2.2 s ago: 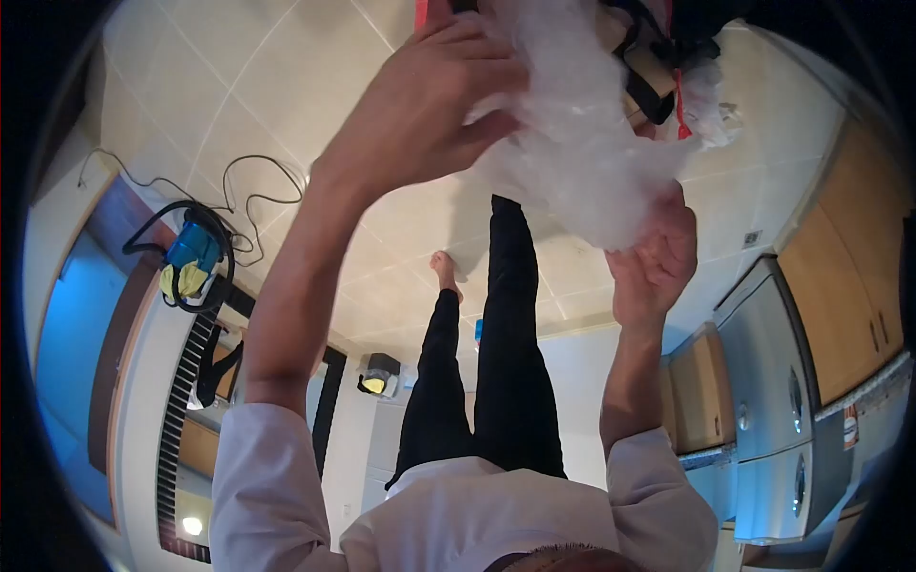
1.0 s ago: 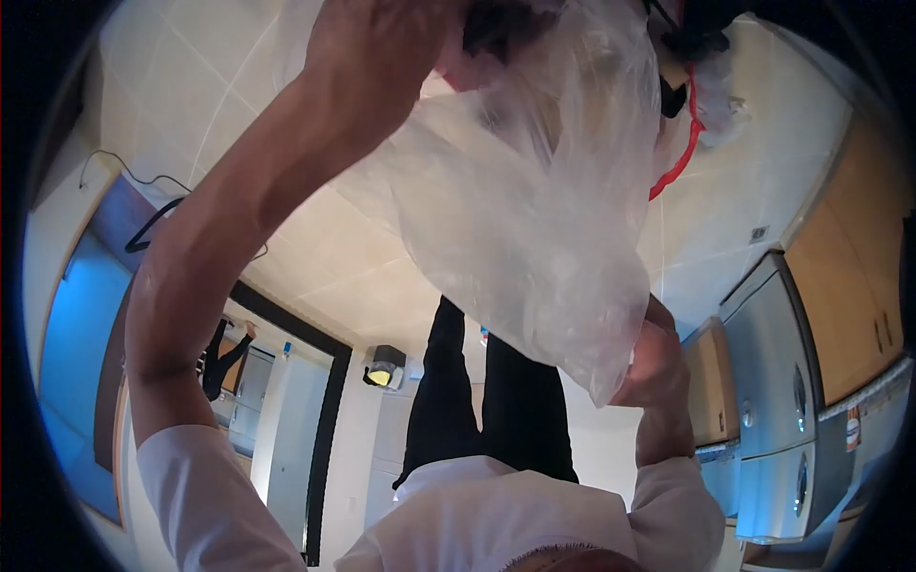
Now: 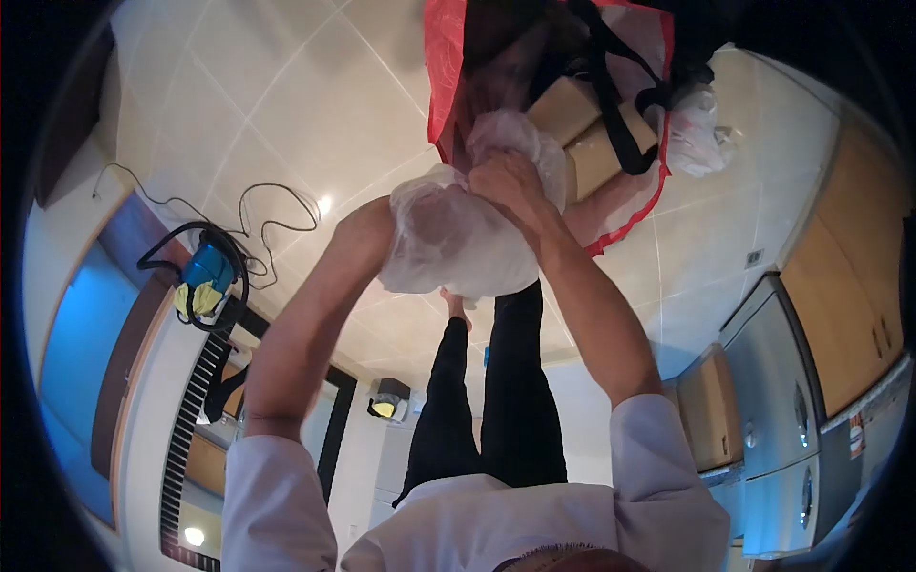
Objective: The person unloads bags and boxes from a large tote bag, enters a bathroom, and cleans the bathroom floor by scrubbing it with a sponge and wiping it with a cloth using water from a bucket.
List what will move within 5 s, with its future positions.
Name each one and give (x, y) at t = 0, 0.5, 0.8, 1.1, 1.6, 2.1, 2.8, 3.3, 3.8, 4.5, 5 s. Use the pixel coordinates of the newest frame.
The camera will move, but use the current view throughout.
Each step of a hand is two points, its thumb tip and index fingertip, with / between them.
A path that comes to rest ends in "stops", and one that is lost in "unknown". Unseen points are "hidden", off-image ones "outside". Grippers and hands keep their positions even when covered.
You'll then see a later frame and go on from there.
clear plastic bag: (465, 222) (495, 238) (507, 163) (362, 81) (470, 136) (491, 55) (460, 100) stops
large red tote bag: (551, 107) (551, 107) (551, 107) (546, 154) (605, 157) (537, 166) (509, 163) (519, 195) (513, 180) (513, 189) (534, 174)
blue shopping bag: hidden hidden hidden hidden hidden (628, 155) (628, 155) (562, 173) (591, 173) (592, 185) (610, 205)
left hand: (484, 235)/(491, 214) (486, 227)/(513, 170) (436, 121)/(445, 110) outside (607, 167)/(646, 131) (540, 103)/(566, 59) (474, 112)/(482, 89) (594, 128)/(606, 111) (539, 154)/(538, 131) (521, 154)/(521, 130) (556, 148)/(565, 134)
right hand: (456, 170)/(474, 171) (486, 204)/(481, 171) (594, 185)/(586, 153) (585, 209)/(587, 203) (604, 149)/(601, 142) (526, 135)/(515, 117) (578, 195)/(575, 189) (532, 215)/(535, 210) (598, 191)/(601, 182) (662, 208)/(670, 181) (644, 202)/(643, 178)

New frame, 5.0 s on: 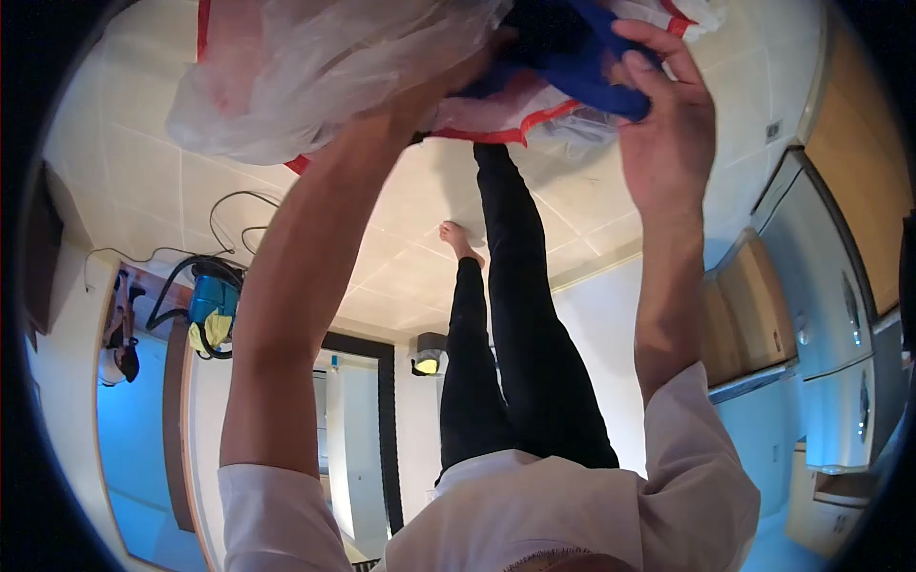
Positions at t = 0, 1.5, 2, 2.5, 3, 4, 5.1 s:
blue shopping bag: (565, 50) (465, 126) stops
left hand: (490, 28)/(495, 7) (414, 413)/(410, 404) (530, 410)/(531, 403) (503, 419)/(501, 413) (492, 411)/(479, 397) (458, 440)/(449, 425) (332, 442)/(332, 425)
right hand: (635, 55)/(622, 22) (467, 371)/(480, 337) (368, 449)/(367, 436) (356, 423)/(354, 423) (419, 433)/(415, 426) (460, 415)/(456, 415) (595, 425)/(592, 417)

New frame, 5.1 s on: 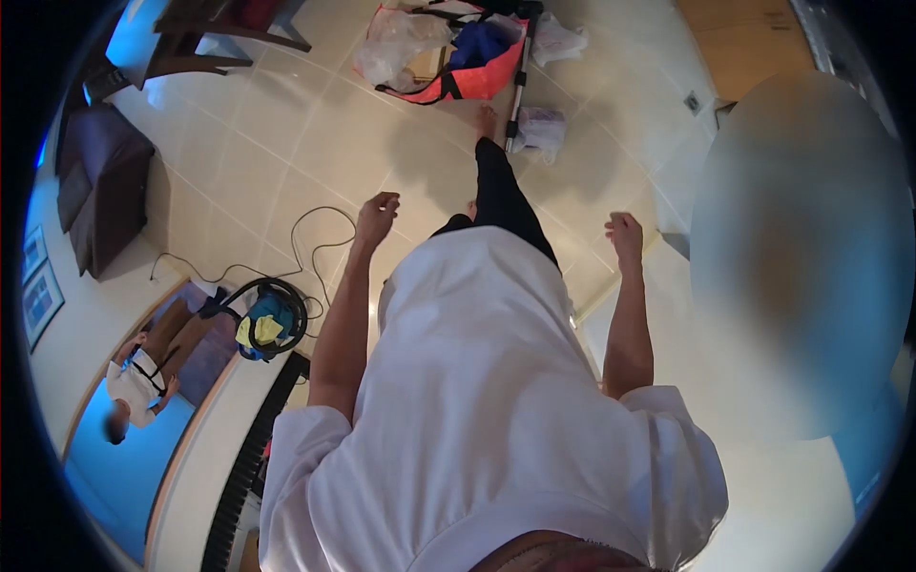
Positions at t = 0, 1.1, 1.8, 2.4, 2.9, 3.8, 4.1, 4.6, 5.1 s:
clear plastic bag: (394, 50) (394, 50) (355, 39) (369, 59) (369, 27) (373, 46) (419, 23) (462, 72) (451, 80)
large red tote bag: (451, 60) (451, 60) (451, 60) (453, 51) (445, 17) (452, 28) (465, 16) (465, 16) (447, 48)
blue shopping bag: (479, 44) (445, 60) (445, 28) (620, 32) (593, 53) (544, 37) (552, 46) (554, 51) (513, 30)
cardboard box with white label: (425, 61) (425, 61) (425, 52) (425, 45) (424, 13) (441, 20) outside outside hidden
left hand: (394, 194)/(397, 191) (427, 73)/(425, 66) (410, 45)/(397, 20) (413, 62)/(403, 44) (404, 22)/(405, 1) (426, 29)/(426, 34) (460, 19)/(456, 18) (496, 62)/(489, 46) (435, 51)/(419, 43)
right hand: (611, 211)/(607, 211) (466, 80)/(470, 76) (462, 38)/(469, 38) outside (667, 30)/(654, 27) (591, 34)/(583, 37) (603, 41)/(600, 51) (603, 38)/(609, 44) (556, 19)/(554, 29)

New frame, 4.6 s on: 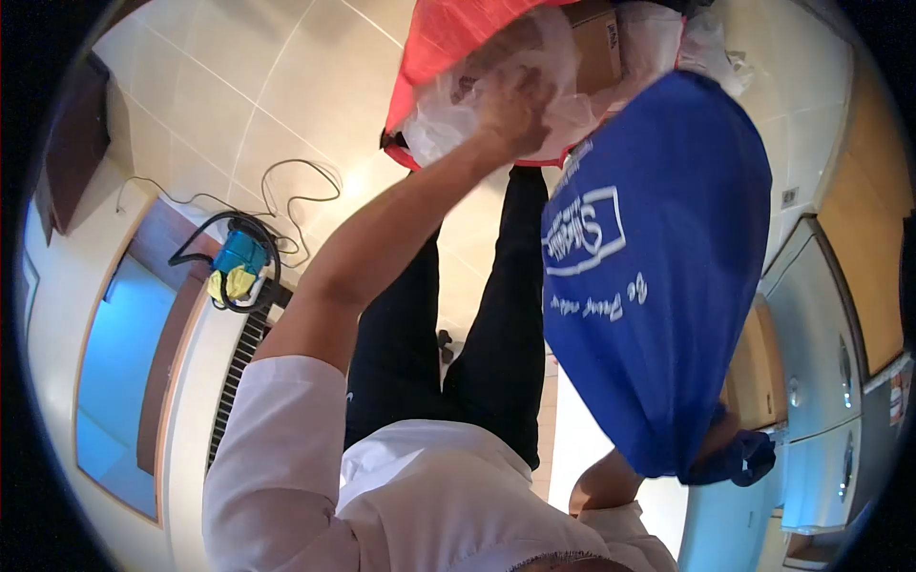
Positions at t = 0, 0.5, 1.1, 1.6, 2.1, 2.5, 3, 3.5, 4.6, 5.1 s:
clear plastic bag: (479, 100) (458, 100) (479, 98) (470, 37) stops
large red tote bag: (494, 50) (453, 65) (473, 40) (484, 26) (605, 31) (566, 42) (556, 76) (579, 73) (533, 122) (533, 122)
blue shopping bag: (655, 272) (606, 191) (635, 190) (591, 188) (461, 50) (417, 41) (462, 44) (386, 73) (359, 182) (349, 210)
cardboard box with white label: (597, 50) hidden hidden hidden hidden hidden hidden hidden (557, 62) (525, 58)
left hand: (549, 110)/(549, 69) (433, 45)/(405, 16) (518, 112)/(513, 86) outside (381, 20)/(373, 10) outside (408, 26)/outside (310, 89)/(296, 76) (306, 267)/(279, 247) (317, 285)/(295, 262)
right hand: (701, 443)/(711, 421) (688, 370)/(672, 341) (733, 351)/(715, 330) (661, 408)/(671, 341) (376, 53)/(389, 2) (460, 117)/(502, 21) (585, 1)/outside (582, 5)/outside (551, 53)/(534, 24) (530, 50)/(496, 8)

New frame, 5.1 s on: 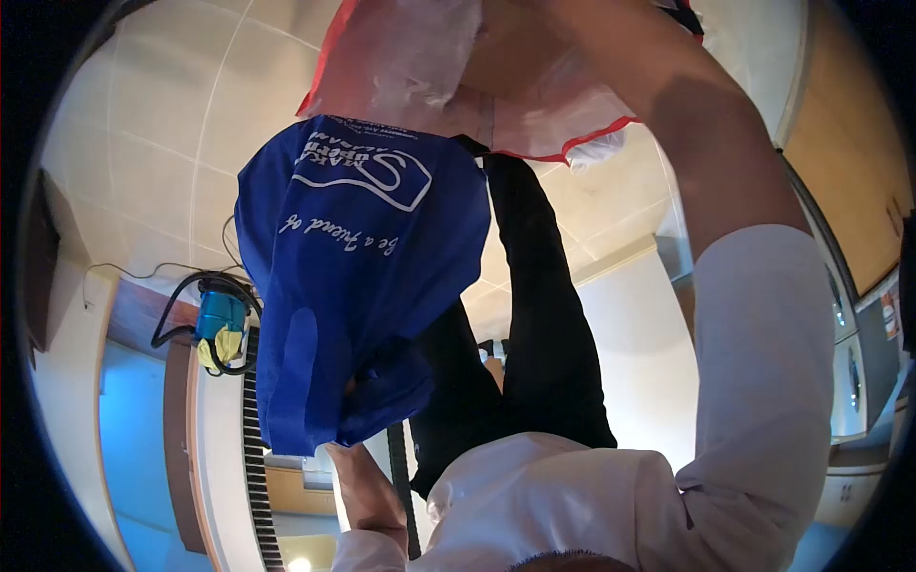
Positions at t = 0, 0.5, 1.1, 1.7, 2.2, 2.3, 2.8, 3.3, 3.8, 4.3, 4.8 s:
blue shopping bag: (351, 265) (373, 252) (364, 258) (375, 250) (383, 233) (384, 231) (385, 245) (386, 229) (384, 227) (364, 229) (360, 232)
cardboard box with white label: (508, 57) (547, 80) (536, 82) (513, 76) (551, 55) (541, 66) (534, 63) stops
small cardboard box with colorful sticker: hidden hidden hidden hidden hidden hidden hidden (657, 88) (710, 134) (667, 136) (653, 67)
left hand: (346, 361)/(312, 342) (378, 351)/(348, 336) (363, 368)/(337, 356) (357, 356)/(326, 340) (368, 345)/(331, 326) (360, 343)/(332, 326) (358, 340)/(333, 323) (374, 314)/(366, 293) (363, 306)/(342, 284) (341, 324)/(327, 309) (332, 327)/(312, 309)
right hand: (511, 46)/(467, 4) (539, 53)/(504, 15) (587, 105)/(510, 48) (561, 87)/outside (598, 56)/outside (572, 59)/outside (517, 83)/(541, 31) (645, 126)/(728, 84) (719, 190)/(714, 166) (672, 171)/(658, 150) (660, 84)/(669, 67)

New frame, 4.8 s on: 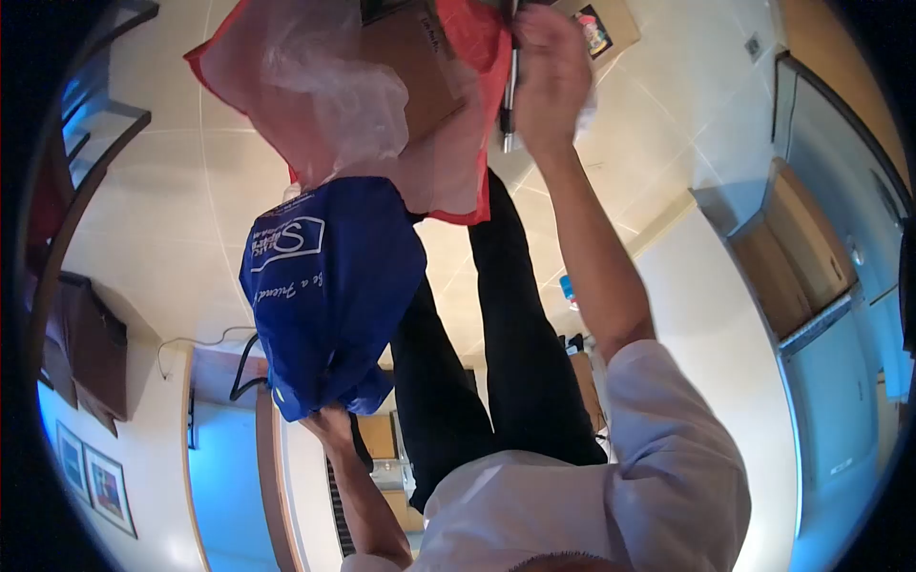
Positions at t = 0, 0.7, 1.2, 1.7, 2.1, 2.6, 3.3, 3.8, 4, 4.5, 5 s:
clear plastic bag: (343, 93) (343, 93) (343, 93) (343, 93) (343, 93) (392, 95) (417, 54) (653, 140) (635, 168) (616, 179) (533, 228)
blue shopping bag: (332, 286) (349, 285) (349, 286) (345, 291) (342, 305) (353, 312) (411, 261) (376, 216) (336, 172) (295, 136) (337, 131)
cardboard box with white label: (412, 71) (434, 93) (675, 59) (616, 62) (566, 48) (566, 48) (566, 48) (566, 48) (566, 48) hidden hidden
left hand: (314, 371)/(304, 358) (337, 370)/(327, 359) (346, 372)/(326, 360) (326, 378)/(314, 362) (325, 397)/(316, 380) (344, 408)/(338, 393) (414, 373)/(411, 349) (414, 291)/(402, 259) (344, 213)/(335, 191) (323, 154)/(309, 125) (350, 172)/(263, 82)
right hand: (513, 36)/(530, 8) (378, 64)/(360, 36) (718, 168)/(759, 135) (629, 85)/(600, 66) (502, 63)/(518, 33) (418, 126)/(409, 124) (533, 94)/(536, 89) (779, 220)/(768, 202) (727, 283)/(763, 267) (703, 334)/(766, 310) (772, 372)/(862, 266)

